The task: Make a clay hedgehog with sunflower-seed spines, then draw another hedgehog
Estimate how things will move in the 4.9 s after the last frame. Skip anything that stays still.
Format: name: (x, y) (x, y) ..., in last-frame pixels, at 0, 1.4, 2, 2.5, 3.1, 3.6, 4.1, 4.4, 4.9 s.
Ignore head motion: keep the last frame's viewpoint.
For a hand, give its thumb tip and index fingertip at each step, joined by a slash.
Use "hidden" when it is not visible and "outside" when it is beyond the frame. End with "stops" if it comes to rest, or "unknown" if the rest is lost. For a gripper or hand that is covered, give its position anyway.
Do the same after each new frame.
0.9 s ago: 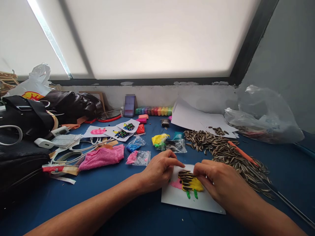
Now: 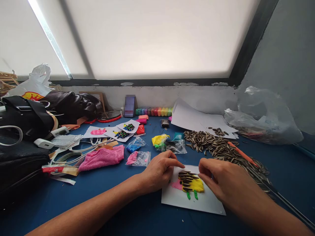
right hand: (201, 172)/(204, 179) (209, 171)/(205, 175) (209, 174)/(203, 179) (210, 169)/(203, 172) (208, 170)/(204, 176) (208, 168)/(202, 171) (208, 167)/(207, 175) (209, 174)/(209, 183) (208, 173)/(208, 181)

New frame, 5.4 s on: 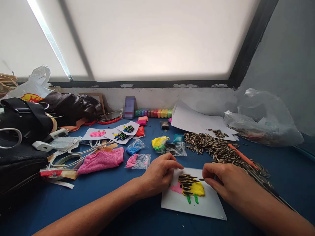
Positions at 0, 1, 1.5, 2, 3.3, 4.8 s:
striped sunflower seed: hidden hidden hidden hidden (213, 166) (205, 170)
right hand: (208, 178)/(208, 186) (204, 177)/(203, 184) (204, 179)/(203, 186) (204, 179)/(202, 183) (217, 163)/(209, 162) (207, 171)/(201, 179)

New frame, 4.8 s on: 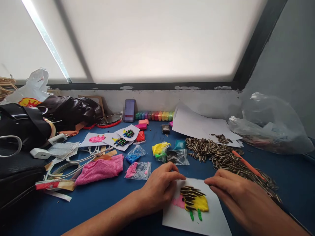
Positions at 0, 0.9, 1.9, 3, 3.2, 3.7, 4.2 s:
striped sunflower seed: (209, 184) (202, 194) (198, 195) stops
right hand: (211, 185)/(205, 193) (210, 194)/(204, 200) (204, 197)/(200, 204) (205, 195)/(202, 203) (211, 189)/(209, 194) (223, 176)/(216, 172) (221, 175)/(219, 179)

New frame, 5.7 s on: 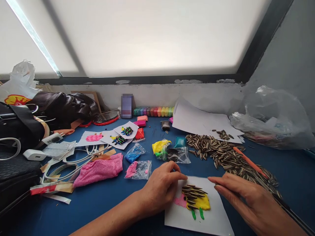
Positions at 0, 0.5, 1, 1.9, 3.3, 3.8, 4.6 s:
striped sunflower seed: (215, 185) (212, 197) (208, 196) (207, 197) (209, 197) stops
right hand: (216, 185)/(205, 184) (215, 195)/(215, 207) (212, 193)/(213, 204) (210, 193)/(211, 205) (219, 174)/(212, 170) (217, 174)/(213, 175) (221, 176)/(217, 176)

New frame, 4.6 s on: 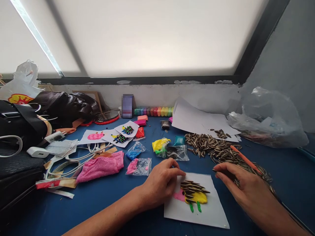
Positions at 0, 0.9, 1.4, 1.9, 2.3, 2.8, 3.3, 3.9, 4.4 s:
striped sunflower seed: (216, 173) (203, 193) (201, 194) (198, 193) stops
right hand: (217, 171)/(214, 172) (209, 192)/(206, 198) (207, 193)/(201, 197) (205, 193)/(199, 198) (203, 192)/(197, 197) (202, 192)/(197, 199) (202, 193)/(199, 201) (225, 168)/(218, 167) (226, 168)/(221, 168)

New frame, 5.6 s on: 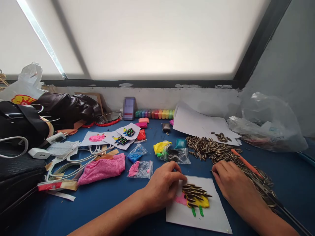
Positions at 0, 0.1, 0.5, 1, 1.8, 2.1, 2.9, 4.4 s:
white card with clay hedgehog: (197, 203) (197, 203) (197, 203) (197, 203) (197, 203) (197, 203) (197, 203) (192, 199)
striped sunflower seed: (212, 171) (212, 171) (212, 190) (207, 198) (205, 198) (204, 199) (200, 198) (200, 196)
left hand: (175, 181)/(188, 182) (175, 181)/(188, 182) (174, 182)/(188, 182) (175, 180)/(189, 181) (176, 180)/(189, 182) (176, 181)/(189, 182) (176, 180)/(189, 182) (177, 174)/(183, 174)
right hand: (214, 170)/(213, 174) (215, 169)/(213, 173) (213, 187)/(213, 196) (211, 196)/(213, 206) (209, 195)/(210, 204) (209, 195)/(209, 204) (204, 198)/(206, 205) (227, 170)/(221, 169)

